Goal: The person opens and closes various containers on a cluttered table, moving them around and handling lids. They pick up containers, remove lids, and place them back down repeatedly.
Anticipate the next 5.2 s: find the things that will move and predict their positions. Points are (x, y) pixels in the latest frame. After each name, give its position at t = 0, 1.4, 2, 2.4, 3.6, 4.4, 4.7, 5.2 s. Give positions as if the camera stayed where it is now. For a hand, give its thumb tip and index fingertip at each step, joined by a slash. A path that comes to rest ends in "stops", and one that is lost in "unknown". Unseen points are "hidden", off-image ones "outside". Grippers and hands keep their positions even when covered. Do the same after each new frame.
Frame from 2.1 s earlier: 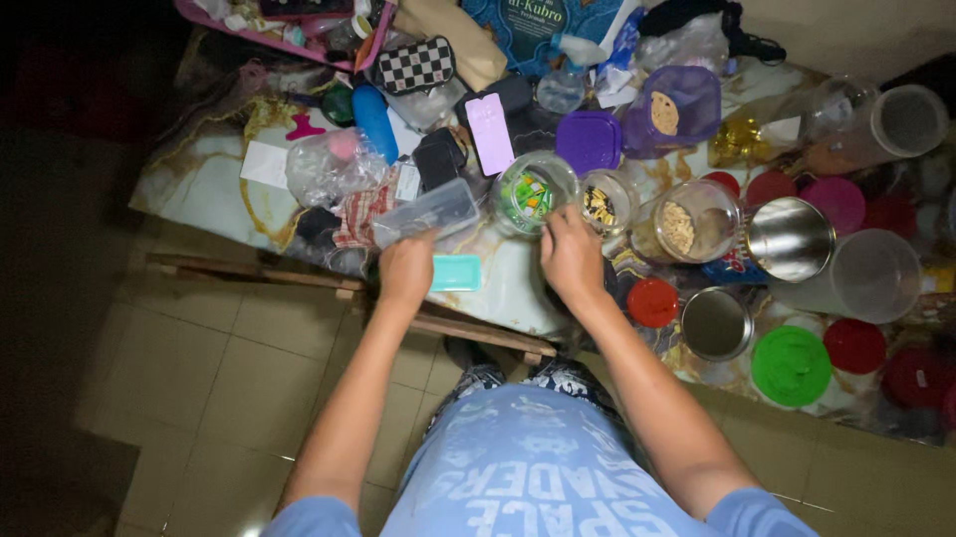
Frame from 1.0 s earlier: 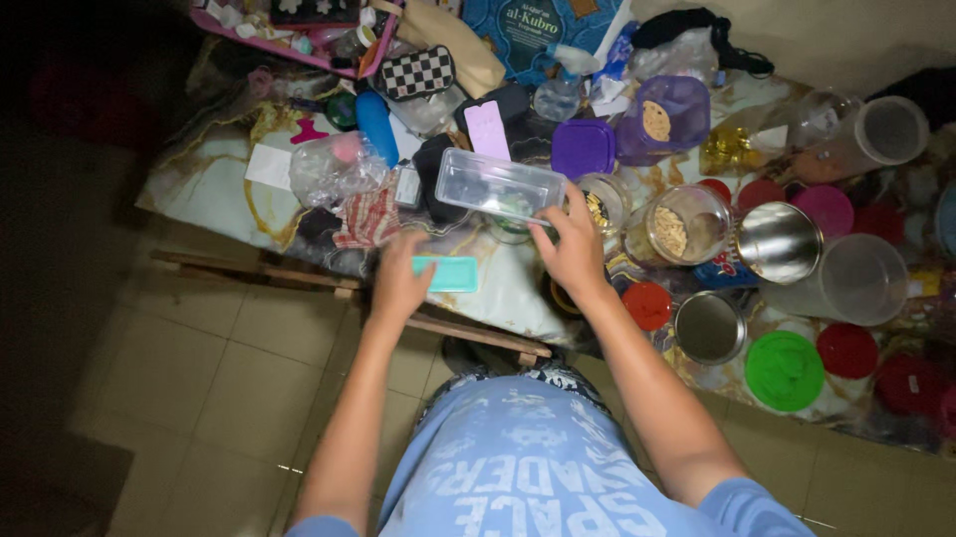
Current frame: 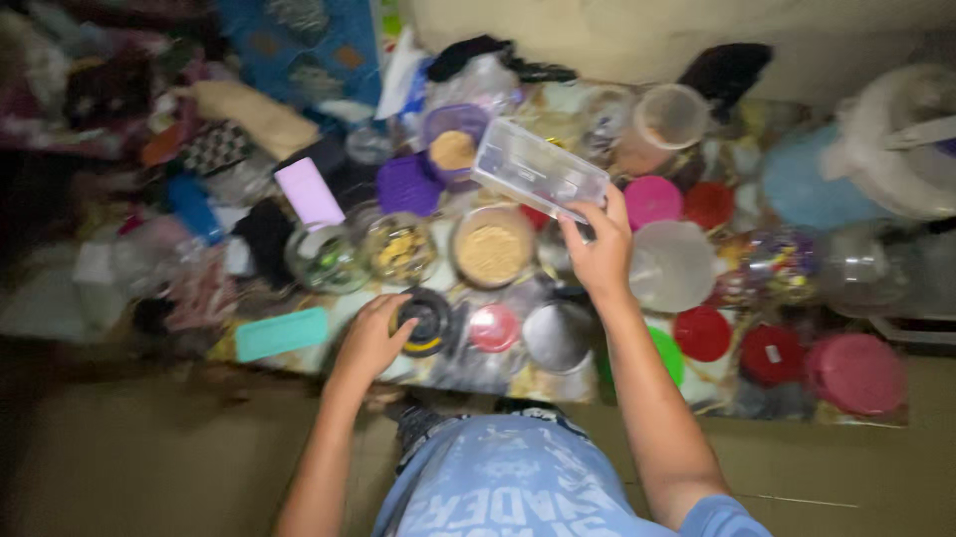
clear rectangular plastic box: (541, 172) (722, 162) (728, 168) (751, 147) hidden hidden hidden (744, 150)
teal rectangular lid: (281, 334) (281, 334) (281, 334) (281, 334) (332, 323) (406, 286) (521, 249) (746, 176)
bright red round lid: (708, 204) (708, 204) (742, 230) (762, 189) (329, 376) (362, 320) (352, 318) (341, 323)
left hand: (414, 322)/(407, 297) (730, 217)/(746, 196) (744, 228)/(751, 205) (778, 218)/(783, 156) (333, 385)/(280, 373) (372, 338)/(341, 307) (344, 292)/(312, 278) (616, 226)/(606, 192)
right hand: (563, 219)/(570, 206) (792, 166)/(794, 168) (789, 196)/(788, 182) (833, 160)/(835, 146) (358, 335)/(333, 309) (400, 338)/(414, 292) (517, 303)/(537, 258) (765, 223)/(789, 179)

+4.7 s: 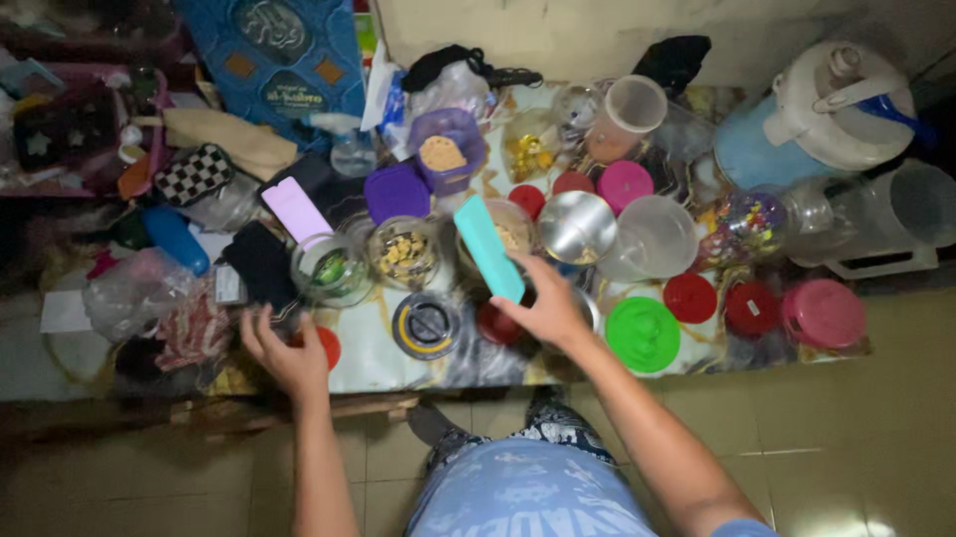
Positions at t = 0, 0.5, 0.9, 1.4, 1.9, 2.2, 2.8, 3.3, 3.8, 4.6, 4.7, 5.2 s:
teal rectangular lid: (490, 249) (682, 157) (672, 186) (675, 175) (678, 187) stops
tall tub of orange snacks: (627, 116) (627, 116) (627, 116) (627, 116) (627, 116) (627, 116) (616, 127) (610, 133) (616, 131) (619, 127) (626, 122) (658, 69)
clear jar of silver-blue candies: (577, 113) (577, 113) (577, 113) (577, 113) (577, 113) (577, 113) (577, 113) (564, 125) stops
left hand: (308, 319)/(271, 308) (581, 212)/(568, 178) (672, 208)/(667, 169) (654, 220)/(648, 182) (569, 238)/(560, 206) (543, 236)/(537, 203) (565, 187)/(563, 158) (566, 142)/(569, 137) (562, 145)/(563, 143) stops
right hand: (496, 301)/(510, 252) (712, 195)/(726, 152) (716, 207)/(718, 176) (712, 180)/(714, 155) (609, 226)/(606, 206) (592, 225)/(591, 206) (623, 158)/(635, 118) (617, 158)/(636, 141) (609, 156)/(632, 146) (615, 151)/(632, 147) (619, 145)/(637, 147) (643, 103)/(666, 106)

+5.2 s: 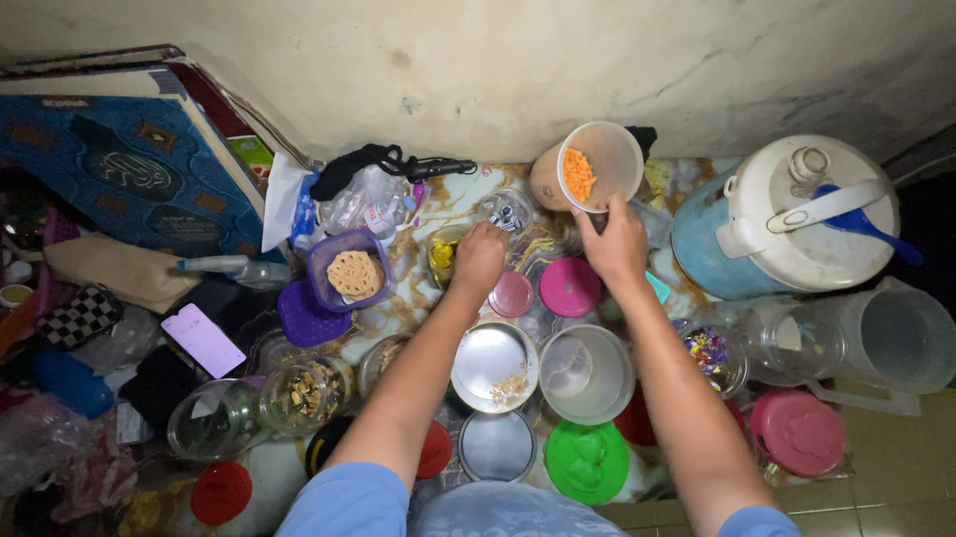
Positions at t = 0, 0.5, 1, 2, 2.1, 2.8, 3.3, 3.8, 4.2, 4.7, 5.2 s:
tall tub of orange snacks: (593, 169) (572, 214) (563, 217) stops
clear jar of silver-blue candies: (505, 216) (509, 214) (494, 225) (499, 217) (502, 216) (430, 196) (382, 206) (431, 233) (447, 250) stops
clear jar of gold candies: (445, 255) (445, 255) (445, 255) (446, 259) (446, 258) (436, 266) (447, 256) (491, 237) stops
left hand: (499, 247)/(503, 242) (504, 250)/(510, 233) (456, 293)/(434, 234) (453, 284)/(428, 233) (454, 284)/(429, 233) (418, 212)/(405, 178) (373, 229)/(356, 199) (415, 249)/(402, 220) (430, 255)/(421, 235) (443, 265)/(409, 231) (405, 338)/(381, 303)
right hand: (575, 210)/(604, 211) (564, 245)/(587, 235) (528, 260)/(541, 236) (496, 246)/(495, 236) (499, 246)/(496, 236) (459, 253)/(440, 228) (464, 281)/(467, 275) (510, 265)/(508, 261) (515, 259)/(513, 257) (510, 278)/(507, 244) (491, 329)/(484, 304)

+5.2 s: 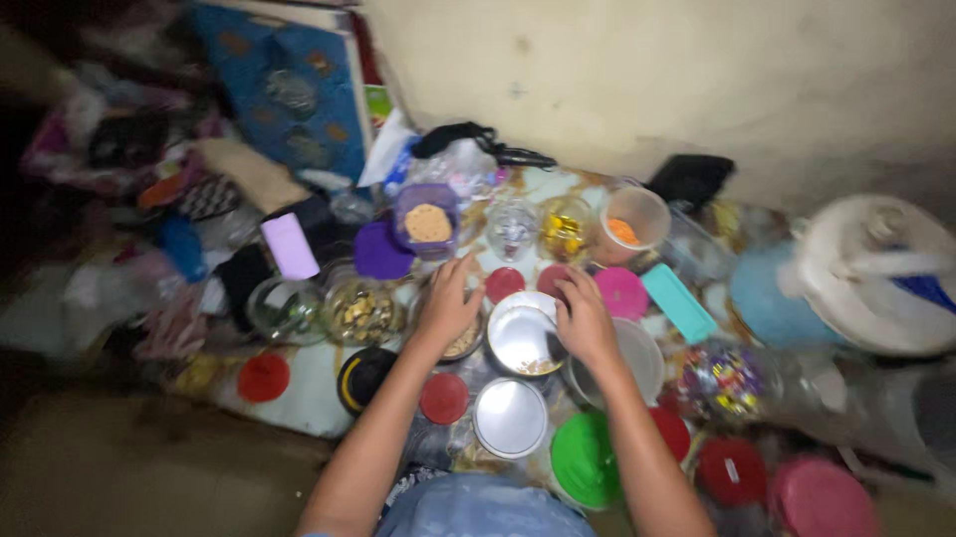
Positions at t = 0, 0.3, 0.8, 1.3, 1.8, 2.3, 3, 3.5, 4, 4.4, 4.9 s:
clear jar of gold candies: (565, 228) (565, 228) (565, 228) (565, 228) (565, 228) (565, 228) (589, 231) (527, 173) (467, 234) (466, 243) (469, 235)
purple container of crackers: (427, 219) (427, 219) (436, 226) (439, 233) (511, 198) (693, 250) (677, 275) (653, 262) (603, 235) (588, 229) (589, 225)
left hand: (482, 289)/(472, 253) (440, 294)/(428, 257) (425, 240)/(407, 200) (412, 243)/(408, 201) (475, 211)/(473, 154) (593, 213)/(595, 183) (579, 203)/(577, 207) (507, 140)/(508, 139) (442, 208)/(442, 213) (443, 225)/(445, 226) (459, 220)/(454, 199)
right hand: (559, 304)/(559, 281) (523, 295)/(519, 275) (524, 279)/(527, 261) (507, 275)/(509, 258) (528, 233)/(546, 212) (705, 283)/(713, 265) (704, 303)/(702, 289) (678, 291)/(676, 275) (626, 253)/(629, 247) (612, 245)/(615, 245) (613, 256)/(608, 260)

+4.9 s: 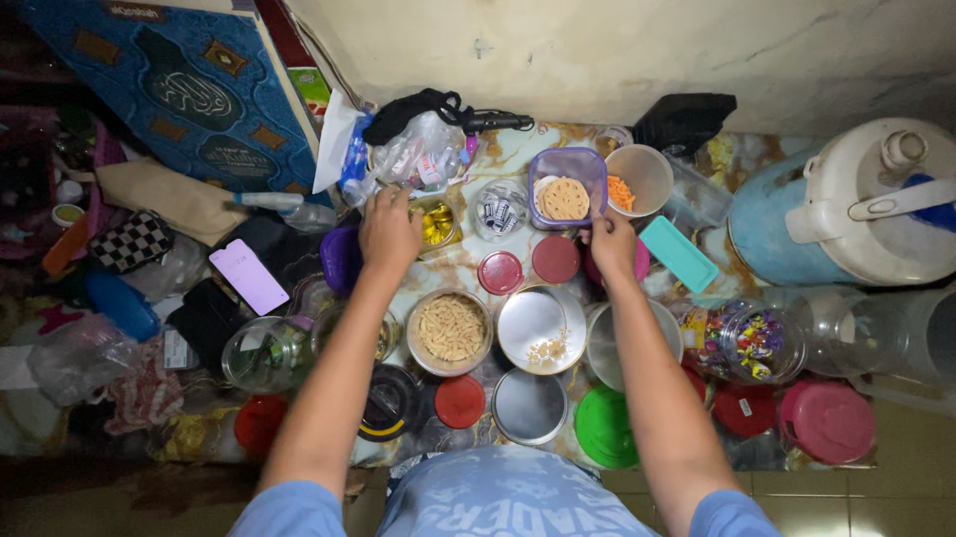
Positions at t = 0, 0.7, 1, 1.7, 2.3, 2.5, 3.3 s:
dull red round lid: (556, 260) (556, 260) (556, 260) (551, 264) (567, 258) (532, 267) (442, 275)
left hand: (420, 214)/(408, 190) (414, 226)/(412, 200) (414, 227)/(410, 198) (419, 222)/(411, 192) (419, 217)/(409, 189) (422, 221)/(400, 194) (431, 310)/(442, 302)
right hand: (597, 213)/(592, 218) (585, 205)/(586, 216) (600, 215)/(593, 220) (554, 264)/(549, 234) (562, 280)/(567, 224) (535, 300)/(536, 230) (442, 289)/(462, 255)

